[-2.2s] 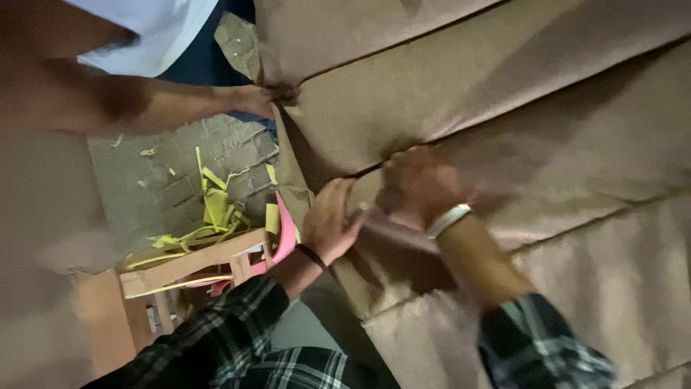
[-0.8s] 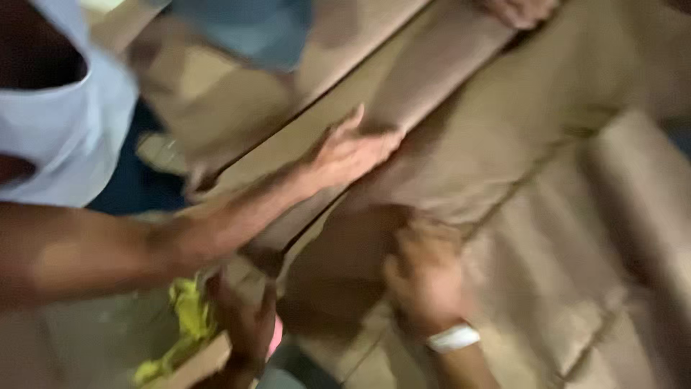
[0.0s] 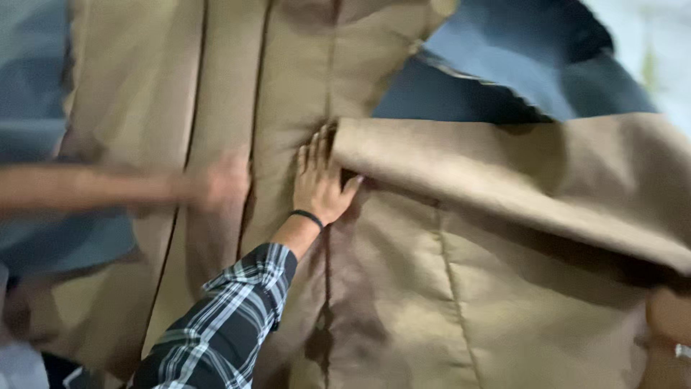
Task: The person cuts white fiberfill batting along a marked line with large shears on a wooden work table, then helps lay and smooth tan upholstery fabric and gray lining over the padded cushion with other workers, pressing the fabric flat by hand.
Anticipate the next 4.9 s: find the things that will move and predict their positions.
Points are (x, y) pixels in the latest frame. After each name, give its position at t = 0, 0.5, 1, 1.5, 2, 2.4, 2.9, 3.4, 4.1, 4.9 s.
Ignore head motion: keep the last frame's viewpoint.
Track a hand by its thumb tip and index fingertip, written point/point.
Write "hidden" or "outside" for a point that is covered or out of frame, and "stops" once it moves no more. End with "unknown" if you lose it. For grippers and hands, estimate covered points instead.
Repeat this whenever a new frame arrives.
tan upholstery cover with gray lining: (345, 184) (310, 181) (268, 193) (245, 210) (223, 211) (227, 216) (222, 193) (222, 191) (86, 202) (197, 213)
left hand: (356, 180)/(331, 136) (348, 176)/(323, 132) (339, 268)/(328, 257) (205, 232)/(167, 204) (102, 231)/(40, 197) (314, 314)/(307, 264) (328, 297)/(307, 227) (317, 282)/(312, 220) outside (322, 333)/(322, 333)
right hand: (630, 281)/(663, 269) (447, 280)/(455, 225) (379, 315)/(380, 268) (434, 329)/(437, 306) (391, 315)/(424, 283) (396, 329)/(418, 301) (409, 310)/(411, 299) (409, 316)/(422, 301) (147, 372)/(158, 329) outside

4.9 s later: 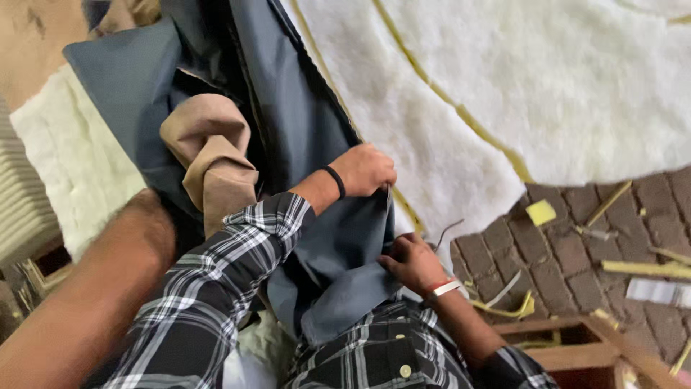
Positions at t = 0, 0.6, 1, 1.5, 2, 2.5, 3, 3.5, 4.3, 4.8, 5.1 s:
tan upholstery cover with gray lining: (243, 140) (258, 132) (253, 136) (253, 152) (251, 149) (245, 142) (255, 144) (245, 145) (230, 123) (217, 102) (219, 93)
left hand: (383, 187)/(384, 186) (392, 203)/(397, 202) (391, 208)/(395, 206) (380, 221)/(395, 213) (384, 238)/(403, 217) (398, 237)/(395, 221) (366, 178)/(380, 160) (364, 184)/(370, 170) (336, 134)/(347, 113) (328, 90)/(332, 78) (312, 90)/(326, 67)
right hand: (382, 261)/(393, 255) (452, 274)/(449, 269) (415, 249)/(430, 251) (413, 242)/(422, 245) (421, 255)/(416, 237) (419, 242)/(419, 241) (358, 207)/(376, 173) (348, 209)/(376, 171) (315, 170)/(351, 131) (307, 136)/(334, 94) (298, 127)/(330, 84)

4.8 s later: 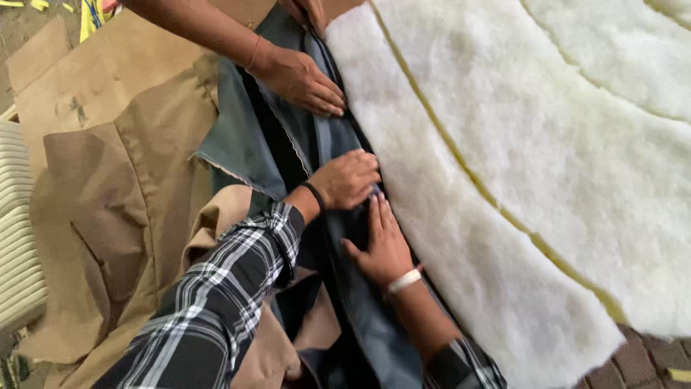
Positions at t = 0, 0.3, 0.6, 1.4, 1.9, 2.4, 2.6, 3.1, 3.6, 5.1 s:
tan upholstery cover with gray lining: (248, 205) (250, 194) (254, 192) (233, 233) (238, 253) (248, 258) (307, 207) (419, 200) (464, 193) (433, 207)
left hand: (369, 192)/(374, 180) (350, 190)/(368, 168) (360, 182)/(367, 167) (374, 233)/(363, 212) (401, 321)/(380, 290) (404, 312)/(390, 297) (471, 317)/(458, 292) (666, 362)/(679, 311) (627, 290)/(606, 266) (649, 305)/(604, 280)
right hand: (344, 245)/(377, 199) (334, 231)/(372, 186) (343, 219)/(378, 180) (352, 192)/(363, 156) (440, 276)/(434, 265) (494, 243)/(485, 236) (489, 253)/(480, 240) (668, 254)/(688, 234) outside outside

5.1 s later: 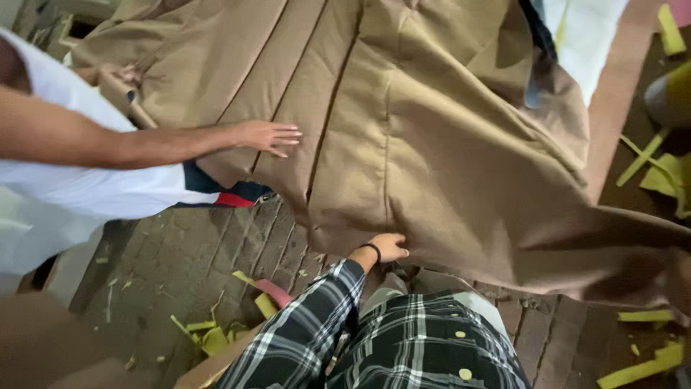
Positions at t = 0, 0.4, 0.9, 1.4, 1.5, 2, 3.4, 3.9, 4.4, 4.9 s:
tan upholstery cover with gray lining: (362, 119) (354, 96) (363, 98) (343, 95) (342, 94) (353, 92) (341, 76) (343, 73) (348, 64) (352, 76)
left hand: (414, 254)/(410, 237) (490, 224)/(476, 191) (536, 240)/(539, 232) (536, 262)/(518, 255) (550, 258)/(530, 254) (522, 228)/(515, 217) (564, 147)/(560, 161) (508, 192)/(503, 192) (475, 237)/(465, 237) (453, 244)/(446, 240)
right hand: (666, 256)/(672, 259) (512, 258)/(510, 248) (528, 113)/(551, 84) outside outside (600, 47)/(610, 43) outside (504, 62)/(498, 59) (478, 146)/(465, 141) (506, 171)/(496, 163)

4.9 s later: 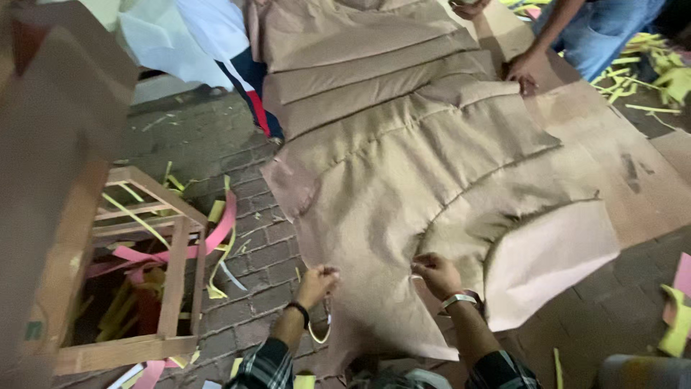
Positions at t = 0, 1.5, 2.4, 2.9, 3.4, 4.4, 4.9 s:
left hand: (336, 274)/(337, 270) (292, 224)/(299, 223) (322, 159)/(327, 160) (333, 126)/(337, 131) (338, 136)/(342, 141) (337, 148)/(341, 153) (334, 154)/(339, 158)
right hand: (414, 266)/(417, 259) (369, 268)/(379, 268) (366, 194)/(372, 195) (348, 180)/(356, 185) (345, 188)/(354, 194) (341, 204)/(350, 209) (339, 206)/(348, 211)

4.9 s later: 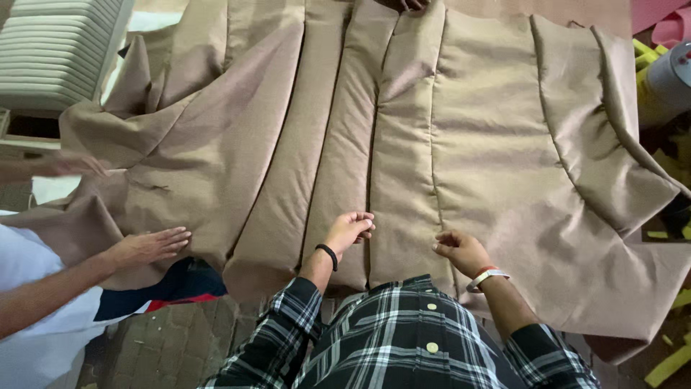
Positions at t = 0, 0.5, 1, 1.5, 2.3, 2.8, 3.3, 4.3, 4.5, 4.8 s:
left hand: (369, 222)/(373, 219) (366, 219)/(370, 216) (366, 227)/(370, 224) (369, 228)/(372, 224) (323, 233)/(313, 216) (397, 289)/(401, 264) (382, 282)/(379, 273) (370, 276)/(363, 261) (368, 271)/(360, 258) (296, 234)/(287, 225)
right hand: (435, 248)/(437, 240) (432, 243)/(434, 235) (431, 265)/(438, 245) (429, 271)/(436, 244) (427, 273)/(434, 245) (430, 271)/(434, 248) (401, 262)/(395, 245) (414, 263)/(414, 223) (406, 258)/(407, 224) (387, 262)/(386, 243)

